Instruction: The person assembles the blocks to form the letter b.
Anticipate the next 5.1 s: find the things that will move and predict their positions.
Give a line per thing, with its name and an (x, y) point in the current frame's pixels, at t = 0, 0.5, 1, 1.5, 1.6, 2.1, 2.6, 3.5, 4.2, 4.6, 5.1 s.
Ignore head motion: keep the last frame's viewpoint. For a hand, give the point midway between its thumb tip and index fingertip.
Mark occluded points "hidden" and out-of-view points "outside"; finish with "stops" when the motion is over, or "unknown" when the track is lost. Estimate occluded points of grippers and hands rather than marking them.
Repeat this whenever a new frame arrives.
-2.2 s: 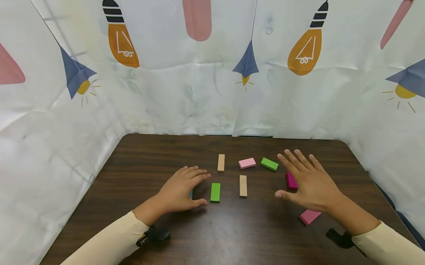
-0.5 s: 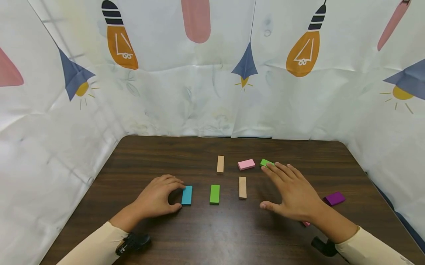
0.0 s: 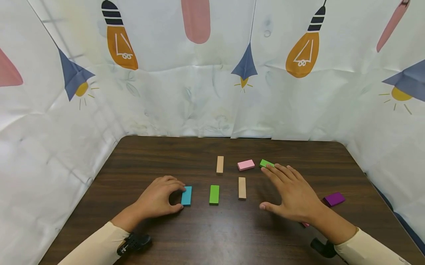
light blue block: (187, 196) (189, 197) (201, 212) (208, 226) (208, 228) stops
green block: (214, 194) (214, 194) (214, 194) (214, 194) (214, 194) (214, 194) (214, 194) (214, 194) (213, 195) (211, 199) (210, 205)
left hand: (177, 201) (179, 202) (191, 218) (197, 231) (197, 233) (198, 238) stops
right hand: (257, 188) (252, 189) (247, 188) (239, 187) (237, 187) (228, 187) (220, 190) (209, 197) (208, 198) (206, 203) (205, 208)

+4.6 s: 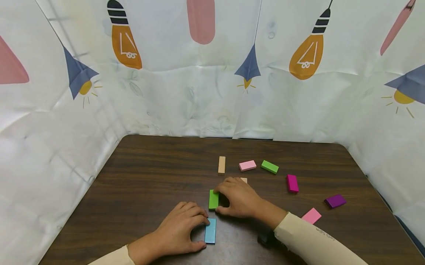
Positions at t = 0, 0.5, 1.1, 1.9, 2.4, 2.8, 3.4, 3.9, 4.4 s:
green block: (213, 199) (212, 205) stops
right hand: (208, 203) (207, 208) (208, 210) (207, 210) (207, 210) (208, 207) (212, 204) (217, 202) (228, 195)

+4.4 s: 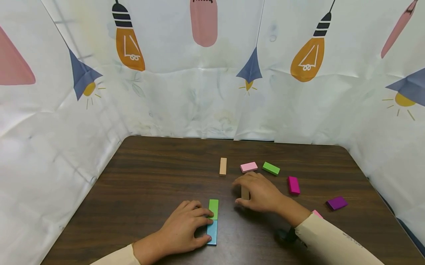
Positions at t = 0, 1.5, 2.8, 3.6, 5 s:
plain wooden block: (245, 191) (244, 190) (223, 185) (216, 187) (214, 190)
right hand: (229, 196) (239, 194) (219, 190) (211, 191) (210, 193)

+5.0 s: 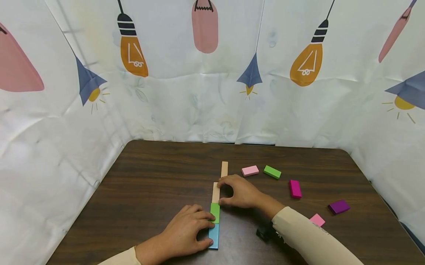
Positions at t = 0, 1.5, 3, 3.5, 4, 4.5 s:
right hand: (211, 196) (219, 170) (213, 172) stops

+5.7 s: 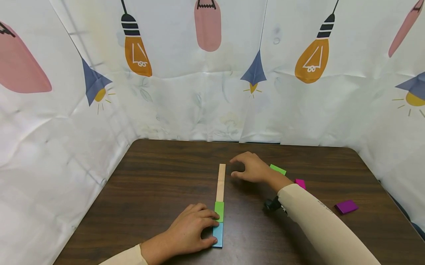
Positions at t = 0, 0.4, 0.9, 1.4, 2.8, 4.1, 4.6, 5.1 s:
light pink block: (257, 168) (257, 168) (257, 168) (256, 170) (254, 170) (248, 182) (244, 187) (241, 190)
right hand: (225, 170) (237, 167) (247, 170) (248, 171) (248, 172) (240, 184) (236, 189) (232, 193)

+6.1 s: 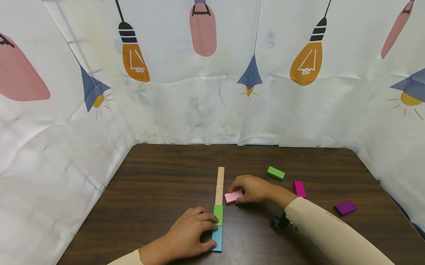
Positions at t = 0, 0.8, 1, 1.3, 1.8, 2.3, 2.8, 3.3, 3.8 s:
right hand: (227, 200) (226, 200) (226, 200) (226, 200) (225, 199) (236, 189) (251, 179) (267, 174) (273, 173)

